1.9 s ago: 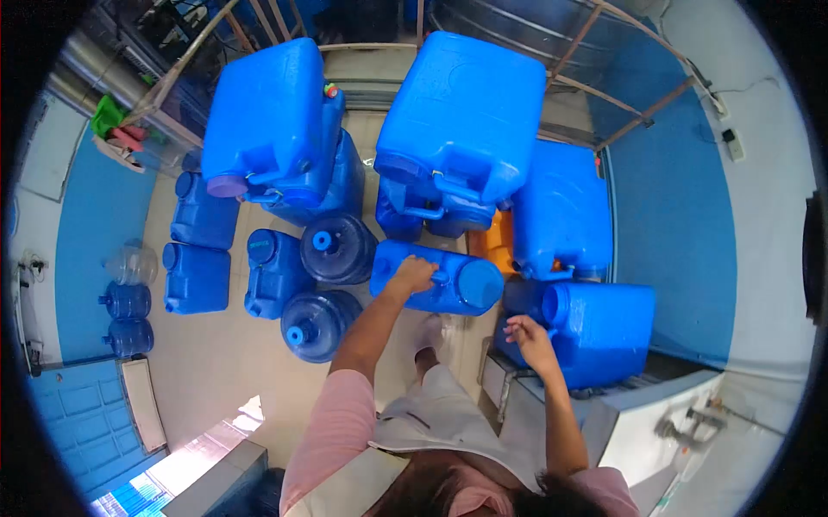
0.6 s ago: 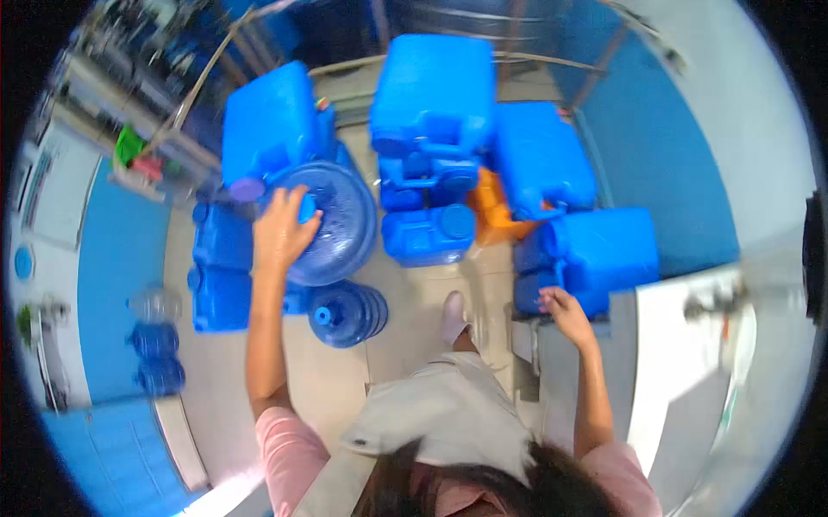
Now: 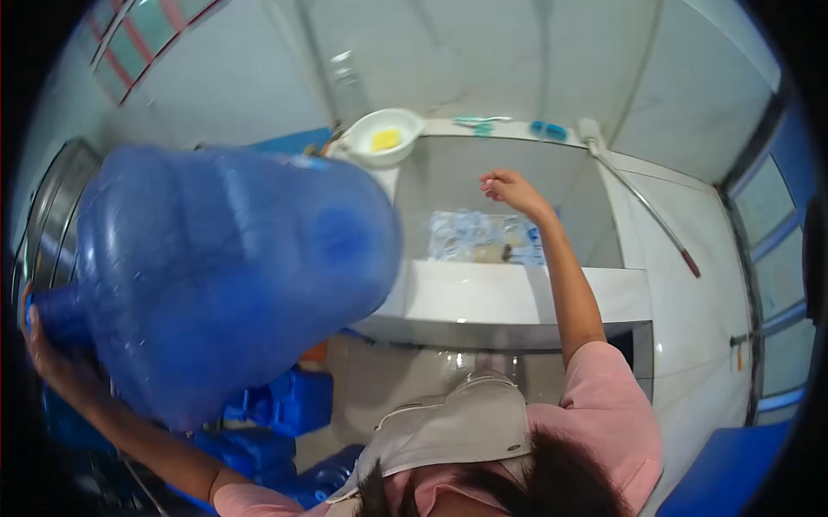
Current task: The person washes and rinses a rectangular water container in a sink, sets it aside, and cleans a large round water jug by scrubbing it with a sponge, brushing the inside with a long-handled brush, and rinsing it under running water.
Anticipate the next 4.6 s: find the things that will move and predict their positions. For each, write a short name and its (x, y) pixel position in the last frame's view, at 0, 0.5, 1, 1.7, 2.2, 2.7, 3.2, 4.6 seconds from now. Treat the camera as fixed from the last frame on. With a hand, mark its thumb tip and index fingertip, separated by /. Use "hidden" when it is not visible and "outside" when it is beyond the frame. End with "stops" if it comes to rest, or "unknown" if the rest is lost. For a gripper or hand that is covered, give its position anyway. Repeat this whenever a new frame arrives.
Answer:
large round blue water jug: (233, 274) (503, 175) (462, 192) (484, 179) (509, 188) (513, 182) (506, 185) (504, 188)
yellow and green sponge: (386, 140) (386, 140) (381, 137) (481, 186) (501, 183) (511, 164) (516, 200) (519, 199)
round blue jug cap: hidden (457, 136) (431, 181) (466, 142) (490, 150) (476, 156) (460, 155) (456, 159)
left hand: (36, 299)/(34, 276) (472, 131)/(459, 120) (445, 178)/(434, 161) (477, 146)/(467, 139) (493, 148)/(485, 142) (486, 152)/(486, 149) (473, 155)/(474, 149) (465, 158)/(470, 144)
right hand: (487, 178)/(480, 178) (550, 111)/(545, 115) (371, 144)/(370, 134) (483, 183)/(484, 173) (505, 179)/(505, 175) (512, 163)/(511, 162) (520, 191)/(512, 196) (522, 190)/(519, 195)

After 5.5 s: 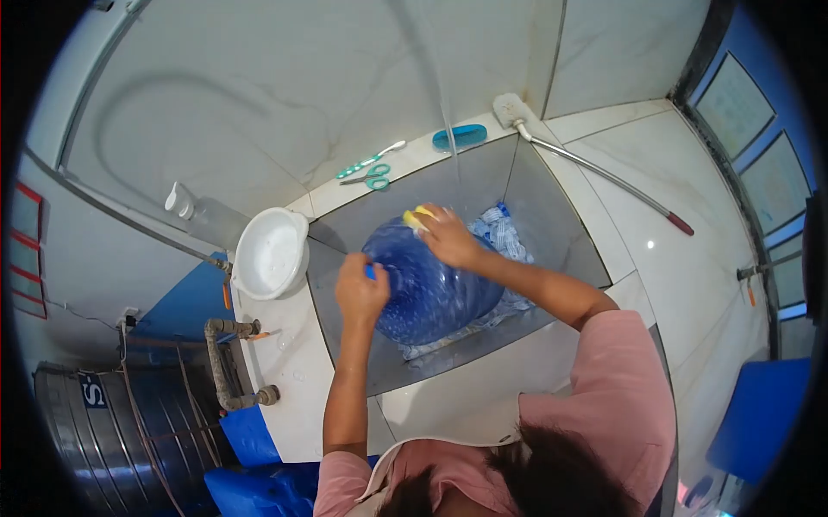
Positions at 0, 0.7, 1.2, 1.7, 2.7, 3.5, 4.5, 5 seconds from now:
large round blue water jug: (428, 280) (436, 282) (403, 291) (422, 274) (464, 254) (420, 268) (443, 312) (443, 316)
yellow and green sponge: (418, 217) (415, 217) (393, 264) (280, 253) stops
round blue jug cap: (369, 271) (411, 258) (342, 273) (361, 248) (408, 186) (380, 252) (451, 299) (452, 298)
teal-handled scissors: (371, 177) (371, 177) (371, 177) (371, 177) (371, 177) (365, 180) (463, 293) (474, 311)
left hand: (377, 262)/(369, 261) (412, 251)/(406, 247) (328, 271)/(327, 277) (373, 228)/(370, 227) (418, 177)/(424, 175) (349, 246)/(362, 239) (427, 277)/(441, 285) (427, 278)/(441, 287)
right hand: (422, 228)/(415, 211) (413, 212)/(411, 208) (386, 270)/(376, 260) (427, 152)/(428, 158) (414, 167)/(427, 170) (357, 191)/(358, 169) (422, 296)/(457, 302) (415, 305)/(456, 310)

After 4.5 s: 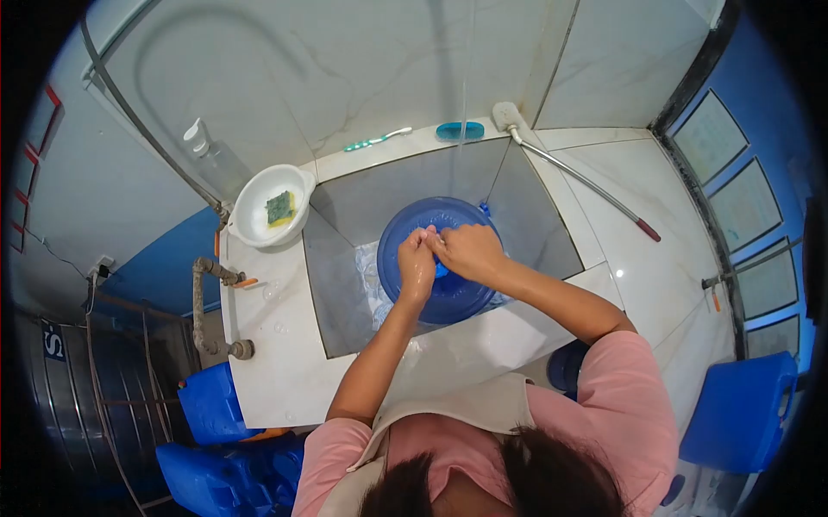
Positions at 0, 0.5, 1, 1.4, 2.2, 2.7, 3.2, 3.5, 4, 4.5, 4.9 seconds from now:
large round blue water jug: (440, 261) (441, 262) (419, 264) (409, 251) (423, 224) (453, 217) (452, 216) (453, 217) (452, 220) (456, 214) (460, 209)
yellow and green sponge: (279, 208) (279, 208) (279, 208) (279, 208) (330, 149) (464, 126) (452, 138) (453, 133) (296, 159) (266, 217) (266, 217)
round blue jug cap: (440, 265) (442, 262) (348, 284) (283, 299) stops
teal-handled scissors: (455, 252) (466, 264) (296, 297) (293, 286) (288, 267) stops
left hand: (429, 227)/(440, 236) (430, 226)/(441, 236) (409, 264)/(412, 247) (388, 247)/(398, 229) (413, 164)/(421, 160) (447, 130)/(458, 131) (444, 132)/(456, 135) (446, 132)/(460, 135) (448, 132)/(458, 143) (452, 131)/(464, 137) (449, 130)/(459, 136)
right hand: (427, 235)/(454, 251) (424, 237)/(455, 253) (297, 305)/(298, 297) (259, 284)/(258, 276) (323, 150)/(311, 135) (462, 114)/(457, 119) (443, 131)/(439, 132) (452, 134)/(448, 134) (299, 150)/(294, 142) (475, 118)/(477, 125) (571, 177)/(578, 167)

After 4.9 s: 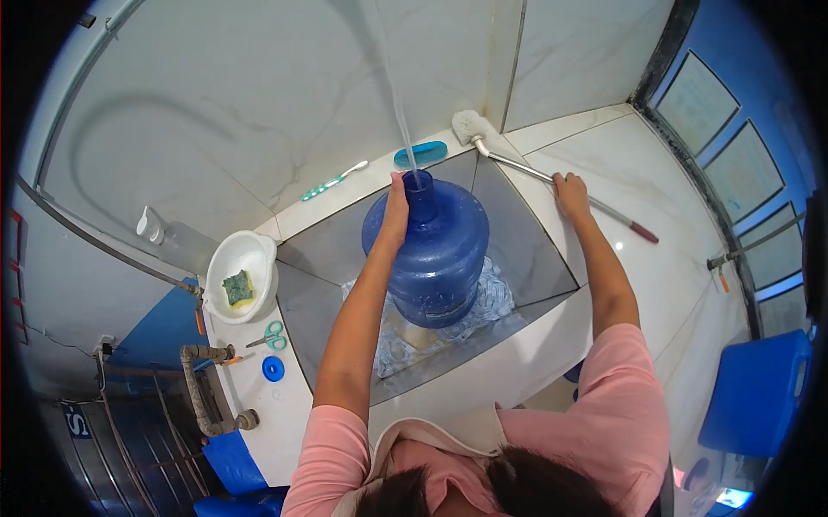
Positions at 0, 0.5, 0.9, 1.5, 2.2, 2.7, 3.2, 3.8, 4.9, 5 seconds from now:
large round blue water jug: (431, 251) (418, 254) (379, 296) (389, 305) stops
yellow and green sponge: (238, 288) (238, 288) (238, 288) (238, 288) (238, 288) (238, 288) (238, 288) (238, 288) (352, 279) (371, 280)
long-handled metal brush: (564, 186) (628, 186) (566, 232) (507, 247) (406, 202) (436, 216) (434, 211) (495, 261) (378, 303) (384, 304)
left hand: (400, 168)/(415, 169) (421, 180)/(398, 166) (381, 282)/(363, 249) (367, 273)/(387, 255) (371, 258)/(361, 267) (370, 264)/(374, 274) (347, 270)/(369, 260) (376, 288)/(378, 266) (341, 244)/(354, 260) (360, 249)/(374, 259)
right hand: (552, 183)/(559, 170) (624, 186)/(618, 170) (557, 224)/(536, 197) (475, 261)/(449, 243) (394, 234)/(387, 220) (414, 261)/(404, 246) (402, 265)/(391, 250) (414, 285)/(408, 275) (407, 277)/(406, 270) (416, 277)/(416, 268)

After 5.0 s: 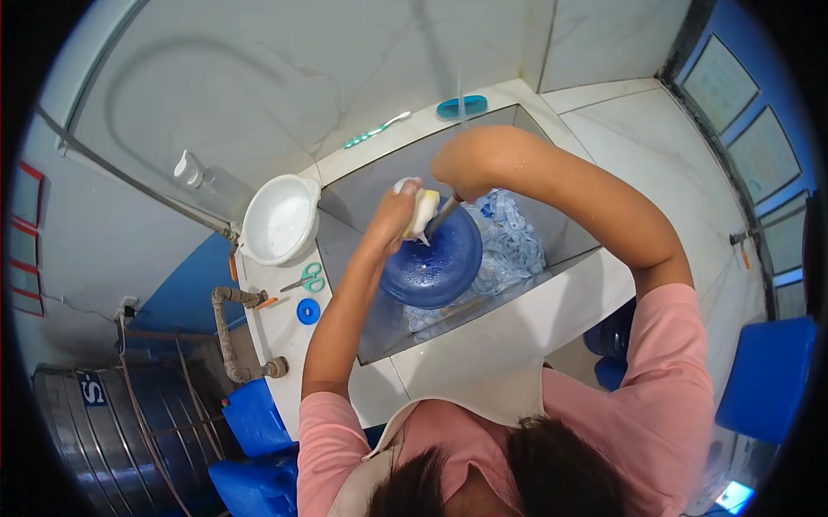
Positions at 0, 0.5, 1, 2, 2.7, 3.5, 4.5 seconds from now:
large round blue water jug: (428, 252) (428, 252) (428, 252) (444, 220) (439, 243) (442, 244) (444, 255)
yellow and green sponge: (420, 211) (430, 206) (372, 180) (280, 222) stops
long-handled metal brush: (448, 209) (481, 201) (483, 196) (504, 144) (515, 232) (516, 244) (539, 242)
left hand: (415, 175)/(426, 189) (430, 172)/(437, 189) (375, 162)/(367, 176) (466, 151)/(455, 141) (501, 242)/(497, 211) (500, 252)/(499, 221) (520, 255)/(518, 228)
right hand: (475, 192)/(474, 186) (507, 173)/(503, 172) (513, 178)/(511, 174) (532, 134)/(532, 134) (522, 237)/(524, 232) (524, 243)/(531, 236) (544, 230)/(557, 240)

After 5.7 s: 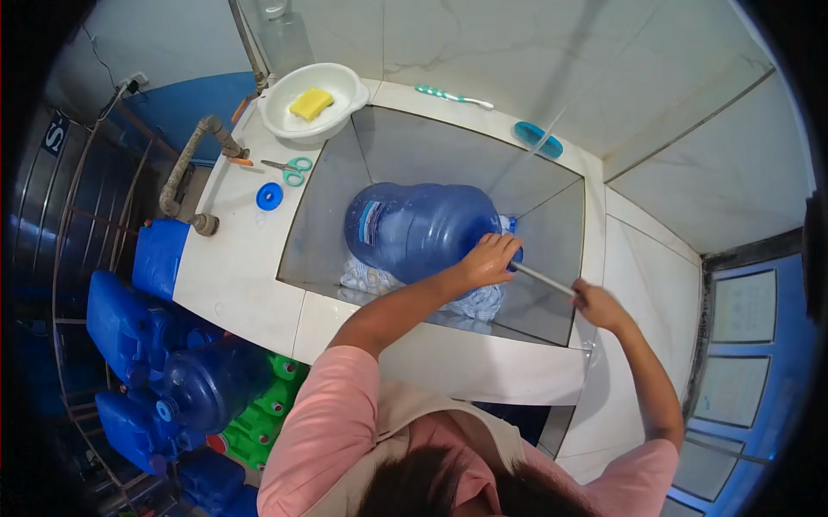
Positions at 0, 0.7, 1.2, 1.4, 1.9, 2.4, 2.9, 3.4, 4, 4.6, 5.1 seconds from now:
long-handled metal brush: (541, 278) (530, 301) (520, 287) (520, 277) (523, 279) (543, 297) (556, 286) (529, 312) stops
left hand: (509, 273)/(518, 244) (502, 287)/(513, 258) (501, 281)/(511, 257) (494, 287)/(510, 264) (497, 276)/(513, 251) (499, 277)/(515, 253) (498, 277)/(516, 256) (488, 281)/(501, 253) (490, 284)/(505, 256) (492, 277)/(503, 249) (487, 284)/(502, 258)
right hand: (568, 298)/(576, 287) (554, 296)/(571, 306) (538, 293)/(552, 311) (526, 281)/(545, 286) (546, 286)/(562, 305) (589, 324)/(596, 343) (606, 308)/(609, 304) (558, 342)/(563, 359) (568, 345)/(571, 365) (563, 342)/(560, 370) (562, 344)/(562, 369)

